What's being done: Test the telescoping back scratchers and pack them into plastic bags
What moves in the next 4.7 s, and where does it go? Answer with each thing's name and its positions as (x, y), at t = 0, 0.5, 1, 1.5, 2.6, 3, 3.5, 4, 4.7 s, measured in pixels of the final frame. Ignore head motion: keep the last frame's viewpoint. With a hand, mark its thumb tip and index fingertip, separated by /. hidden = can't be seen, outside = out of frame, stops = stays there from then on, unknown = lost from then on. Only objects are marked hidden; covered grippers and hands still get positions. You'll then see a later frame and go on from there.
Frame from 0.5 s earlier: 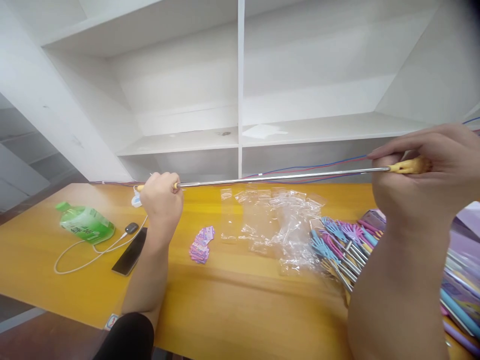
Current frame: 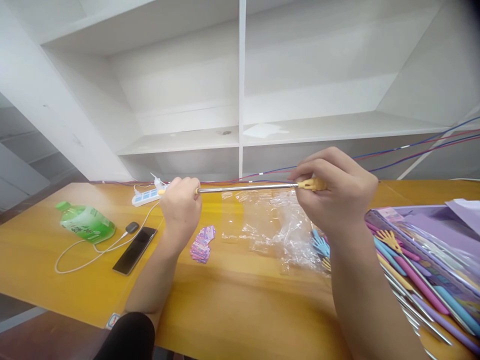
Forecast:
yellow telescoping back scratcher: (244, 188) (238, 190) (228, 199) (219, 200) (232, 185) (233, 184) (218, 176) (215, 181) (223, 189)
clear plastic bag: hidden hidden hidden hidden hidden (251, 202) (211, 166) (215, 161) (191, 176)
left hand: (189, 193)/(194, 200) (184, 195)/(189, 201) (194, 198)/(201, 206) (200, 200)/(208, 208) (230, 197)/(224, 207) (240, 190)/(238, 203) (223, 177)/(224, 192) (229, 188)/(234, 200) (200, 175)/(186, 153)
right hand: (310, 181)/(292, 182) (300, 185)/(284, 183) (272, 194)/(259, 197) (256, 198)/(243, 203) (253, 236)/(254, 229) (256, 189)/(255, 192) (234, 217)/(236, 212) (229, 203)/(229, 201) (238, 203)/(234, 208)

